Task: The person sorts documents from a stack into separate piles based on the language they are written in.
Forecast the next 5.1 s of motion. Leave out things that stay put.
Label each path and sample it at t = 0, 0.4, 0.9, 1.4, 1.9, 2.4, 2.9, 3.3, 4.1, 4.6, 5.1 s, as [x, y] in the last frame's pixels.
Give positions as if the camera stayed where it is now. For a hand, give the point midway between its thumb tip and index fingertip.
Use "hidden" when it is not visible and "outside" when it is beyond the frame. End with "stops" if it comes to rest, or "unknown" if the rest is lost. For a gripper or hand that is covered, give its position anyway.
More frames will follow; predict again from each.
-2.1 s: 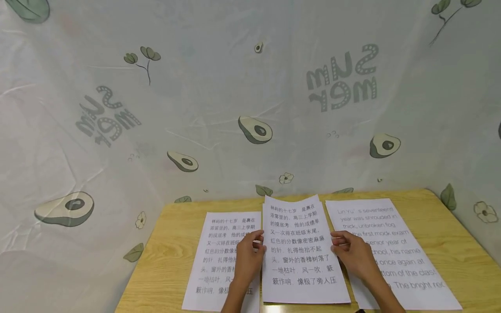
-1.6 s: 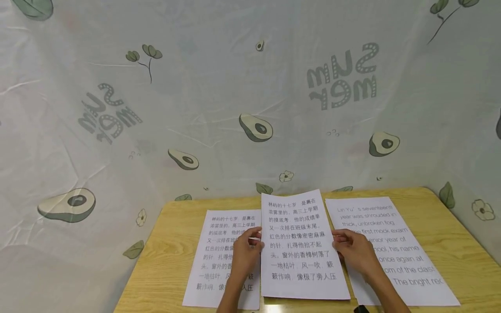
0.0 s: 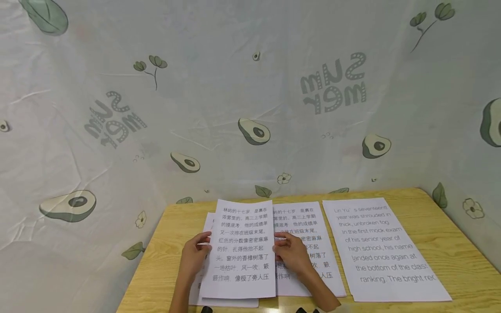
white sheet with Chinese text: [242, 247] [235, 251] [224, 252] [220, 254] stops
white sheet with Chinese text: [305, 243] [305, 243] [305, 243] [305, 243] [305, 243] [305, 243] [305, 243] [305, 243] [293, 241] [296, 245] [298, 251]
left hand: [215, 240] [207, 244] [198, 247] [197, 244] [216, 237] [248, 233] [266, 234] [268, 235] stops
right hand: [278, 241] [269, 243] [259, 245] [258, 246] [270, 243] [306, 238] [330, 237] stops

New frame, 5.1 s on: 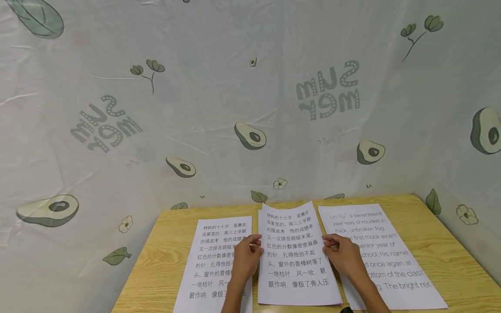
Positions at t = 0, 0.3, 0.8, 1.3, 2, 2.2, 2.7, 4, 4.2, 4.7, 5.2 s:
white sheet with Chinese text: [294, 252] [294, 251] [294, 248] [279, 252] [244, 259] [237, 262] [221, 263] stops
left hand: [267, 242] [266, 242] [266, 241] [250, 245] [218, 250] [211, 251] [195, 253] [195, 249] [207, 246] [242, 239] [261, 237]
right hand: [328, 244] [328, 243] [329, 240] [316, 242] [280, 248] [271, 251] [258, 253] [258, 253] [267, 251] [302, 244] [326, 243]

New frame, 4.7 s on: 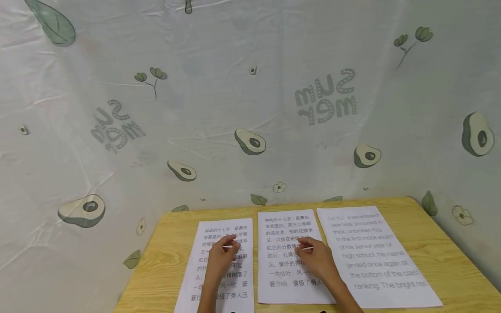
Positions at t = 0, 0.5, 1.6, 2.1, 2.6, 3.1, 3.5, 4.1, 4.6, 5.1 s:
white sheet with Chinese text: [293, 254] [293, 254] [293, 254] [292, 252] [292, 251] [293, 251] [292, 249] [276, 252] [254, 256] [235, 262]
left hand: [243, 240] [261, 238] [267, 250] [267, 242] [267, 243] [265, 243] [263, 243] [248, 245] [227, 249] [209, 253]
right hand: [301, 245] [324, 244] [327, 248] [326, 247] [326, 246] [327, 246] [328, 244] [312, 243] [290, 249] [270, 255]

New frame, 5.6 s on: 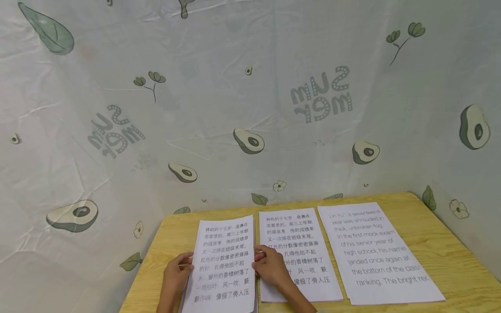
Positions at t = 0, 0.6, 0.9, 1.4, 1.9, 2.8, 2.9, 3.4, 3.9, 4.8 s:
left hand: [197, 260] [194, 260] [193, 257] [210, 248] [243, 241] [265, 241] stops
right hand: [258, 256] [254, 257] [256, 257] [272, 252] [304, 245] [330, 245] stops

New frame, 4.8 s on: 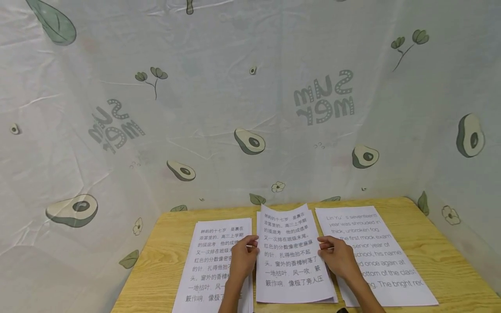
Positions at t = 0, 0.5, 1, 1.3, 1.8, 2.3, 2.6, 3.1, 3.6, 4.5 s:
white sheet with Chinese text: [290, 253] [275, 252] [257, 253] [248, 255] [236, 259] [223, 263] [220, 263] [217, 263] stops
left hand: [263, 243] [248, 245] [230, 247] [222, 248] [208, 252] [196, 254] [192, 254] [191, 255] [191, 256] [226, 242]
right hand: [323, 246] [309, 245] [292, 248] [285, 250] [272, 254] [258, 256] [255, 257] [252, 258] [252, 259] [287, 247]

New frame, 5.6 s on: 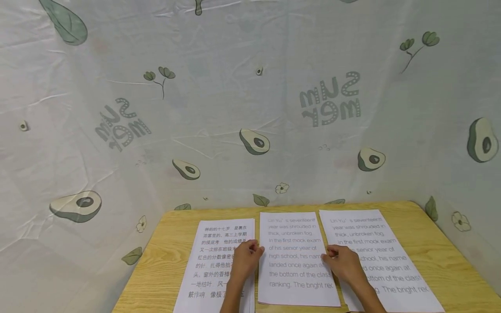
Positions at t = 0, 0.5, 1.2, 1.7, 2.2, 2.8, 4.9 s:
white sheet with English text: [294, 256] [294, 255] [296, 254] [301, 250] [320, 248] [350, 249] [370, 257]
left hand: [266, 246] [268, 253] [267, 245] [271, 243] [289, 240] [316, 239] [339, 248]
right hand: [329, 252] [328, 252] [331, 247] [335, 246] [356, 242] [387, 246] unknown

